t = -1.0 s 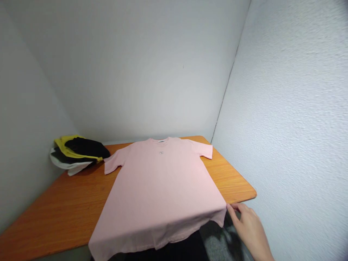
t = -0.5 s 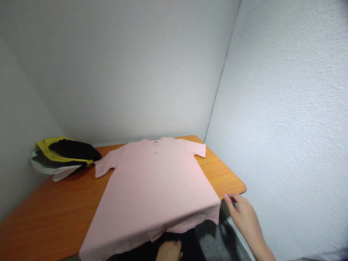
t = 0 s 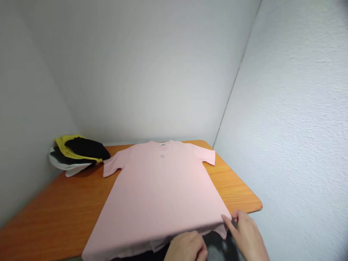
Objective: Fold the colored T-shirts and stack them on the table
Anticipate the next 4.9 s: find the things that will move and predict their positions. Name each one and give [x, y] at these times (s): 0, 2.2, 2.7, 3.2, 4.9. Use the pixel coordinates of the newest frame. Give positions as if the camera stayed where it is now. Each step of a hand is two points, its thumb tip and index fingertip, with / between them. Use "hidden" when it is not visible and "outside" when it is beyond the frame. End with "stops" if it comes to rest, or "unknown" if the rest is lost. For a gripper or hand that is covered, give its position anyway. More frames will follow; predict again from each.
pink T-shirt: [160, 190] [148, 199] [152, 201] [155, 204] [159, 210]
left hand: [207, 254]/[208, 250] [115, 249]/[121, 233] unknown

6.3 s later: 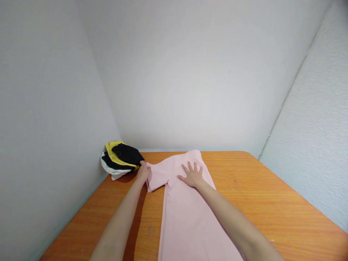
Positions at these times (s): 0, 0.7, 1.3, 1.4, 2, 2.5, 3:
pink T-shirt: [189, 207] [185, 210] [198, 221] [198, 221] [201, 258] [210, 231] [196, 191]
left hand: [150, 166]/[147, 164] [181, 183]/[180, 177] [179, 188]/[178, 175] [154, 234]/[156, 221] outside [154, 231]/[169, 229] [206, 201]/[204, 189]
right hand: [177, 178]/[183, 167] [188, 208]/[185, 198] [206, 191]/[203, 180] [237, 238]/[236, 241] outside [287, 239]/[269, 235] [270, 227]/[262, 226]

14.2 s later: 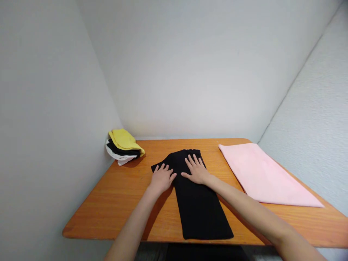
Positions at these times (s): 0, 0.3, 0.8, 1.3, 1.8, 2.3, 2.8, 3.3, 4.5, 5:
black T-shirt with white lettering: [197, 197] [196, 197] [195, 188] [192, 183] [192, 188] [194, 192] [194, 190] [196, 195] [202, 213] [202, 210]
left hand: [176, 173]/[174, 169] [183, 165]/[182, 157] [187, 169]/[186, 158] [225, 226]/[223, 197] [162, 165]/[155, 167] [170, 155]/[168, 162] [193, 177]/[194, 168] [179, 168]/[184, 164] [185, 258]/[197, 243] [185, 195]/[176, 196]
right hand: [181, 174]/[186, 160] [178, 180]/[184, 164] [193, 194]/[185, 186] [196, 149]/[198, 150] [171, 179]/[173, 163] [169, 194]/[174, 173] [170, 228]/[176, 193] [178, 215]/[175, 187] [253, 258]/[232, 255] [218, 197]/[226, 201]

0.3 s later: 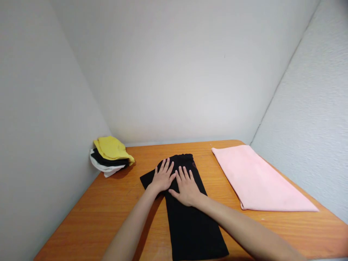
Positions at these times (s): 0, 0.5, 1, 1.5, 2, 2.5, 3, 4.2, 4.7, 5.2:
black T-shirt with white lettering: [189, 209] [187, 199] [184, 193] [185, 198] [187, 203] [187, 202] [188, 208] [194, 230] [195, 225] [226, 203]
left hand: [175, 173]/[174, 164] [179, 178]/[178, 165] [220, 243]/[217, 209] [152, 175]/[145, 177] [161, 163]/[158, 171] [185, 186]/[187, 176] [170, 177]/[176, 172] outside [175, 210]/[167, 210] [211, 203]/[198, 189]
right hand: [169, 191]/[176, 172] [184, 208]/[175, 199] [188, 154]/[191, 155] [162, 190]/[164, 172] [158, 209]/[165, 183] [158, 252]/[166, 207] [166, 237]/[164, 201] outside [212, 209]/[221, 211] [253, 196]/[250, 191]

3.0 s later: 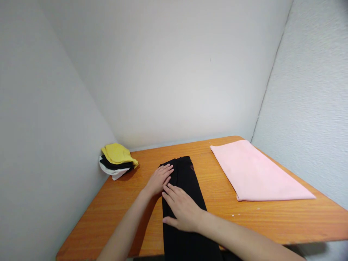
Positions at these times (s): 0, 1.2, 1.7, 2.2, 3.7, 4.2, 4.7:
black T-shirt with white lettering: [185, 204] [190, 224] [191, 220] [218, 197] hidden [239, 167] [239, 167]
yellow T-shirt: [118, 154] [118, 154] [118, 154] [118, 154] [118, 154] [118, 155] [160, 181]
left hand: [169, 177]/[175, 172] outside/[185, 257] [172, 205]/[166, 207] [202, 197]/[194, 186] [231, 169]/[224, 153] [132, 156]/[128, 157] [161, 198]/[162, 193]
right hand: [162, 228]/[162, 198] outside [207, 205]/[217, 208] [243, 190]/[242, 186] unknown

